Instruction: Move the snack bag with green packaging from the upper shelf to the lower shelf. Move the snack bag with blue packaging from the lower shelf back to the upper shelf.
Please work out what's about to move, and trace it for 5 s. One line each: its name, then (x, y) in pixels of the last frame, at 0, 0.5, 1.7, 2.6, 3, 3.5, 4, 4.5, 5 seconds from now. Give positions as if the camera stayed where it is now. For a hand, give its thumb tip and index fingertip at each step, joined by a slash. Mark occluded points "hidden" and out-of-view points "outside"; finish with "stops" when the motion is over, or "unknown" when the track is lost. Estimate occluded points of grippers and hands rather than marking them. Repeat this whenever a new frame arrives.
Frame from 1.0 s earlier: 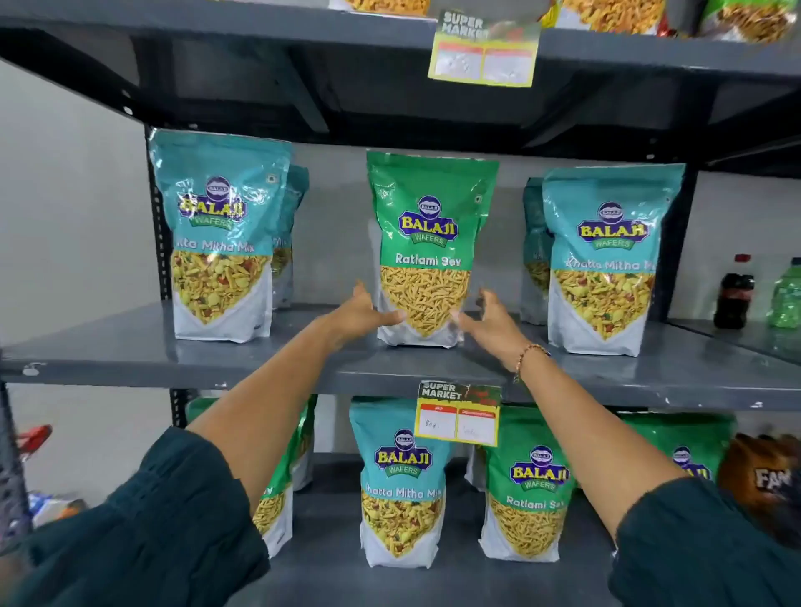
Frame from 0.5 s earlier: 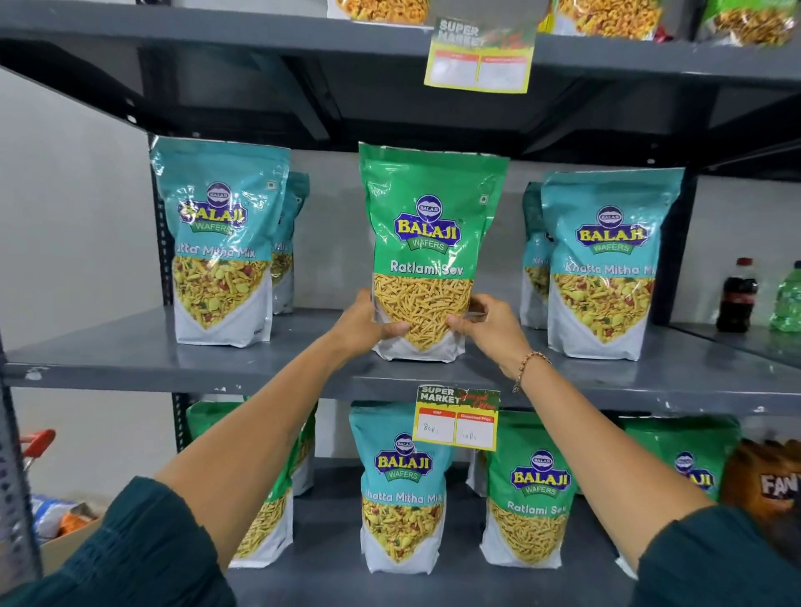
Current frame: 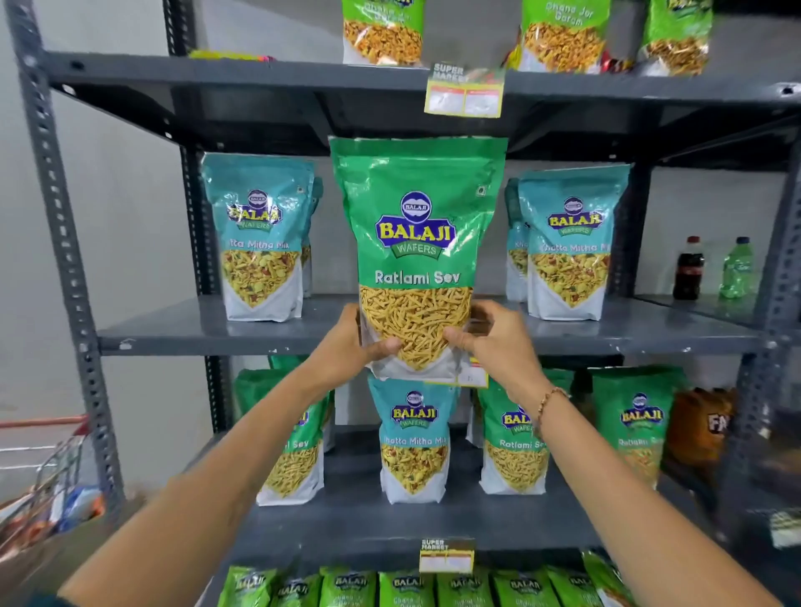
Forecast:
green Balaji Ratlami Sev bag: (416, 257) (382, 412) (337, 441) stops
blue Balaji Khatta Mitha Mix bag: (414, 436) (414, 436) (414, 436) (414, 436) (417, 420) (447, 441) (458, 436) (416, 318) (415, 227)
left hand: (408, 337)/(381, 307) (370, 499)/(339, 446) (330, 504)/(306, 477) (402, 477)/(371, 463) (406, 479)/(384, 459) (434, 506)/(413, 486) (434, 520)/(408, 483) (400, 406)/(374, 385) (401, 295)/(372, 294)
right hand: (440, 330)/(452, 312) (406, 487)/(425, 449) (358, 496)/(367, 470) (438, 482)/(459, 465) (428, 482)/(437, 462) (458, 512)/(470, 488) (468, 529)/(479, 493) (442, 410)/(447, 374) (434, 298)/(438, 283)

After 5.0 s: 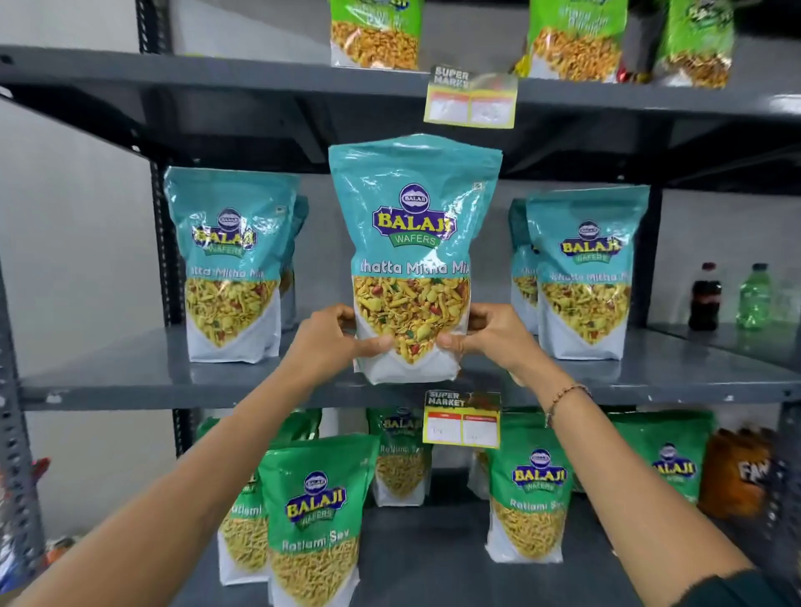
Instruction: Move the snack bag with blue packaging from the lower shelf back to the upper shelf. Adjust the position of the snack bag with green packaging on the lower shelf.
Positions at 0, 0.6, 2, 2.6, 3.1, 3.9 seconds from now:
green Balaji Ratlami Sev bag: (315, 519) (315, 519) (315, 519) (315, 519) (327, 503) (406, 477)
blue Balaji Khatta Mitha Mix bag: (413, 257) (425, 269) (420, 280) hidden hidden hidden
left hand: (396, 340)/(359, 336) (412, 331)/(395, 321) (376, 391)/(386, 397) (278, 596)/(245, 581) (306, 596)/(280, 566) (388, 557)/(370, 531)
right hand: (435, 342)/(439, 323) (440, 336)/(444, 319) (423, 393)/(419, 389) (369, 600)/(369, 591) (357, 583)/(363, 551) (429, 548)/(434, 522)

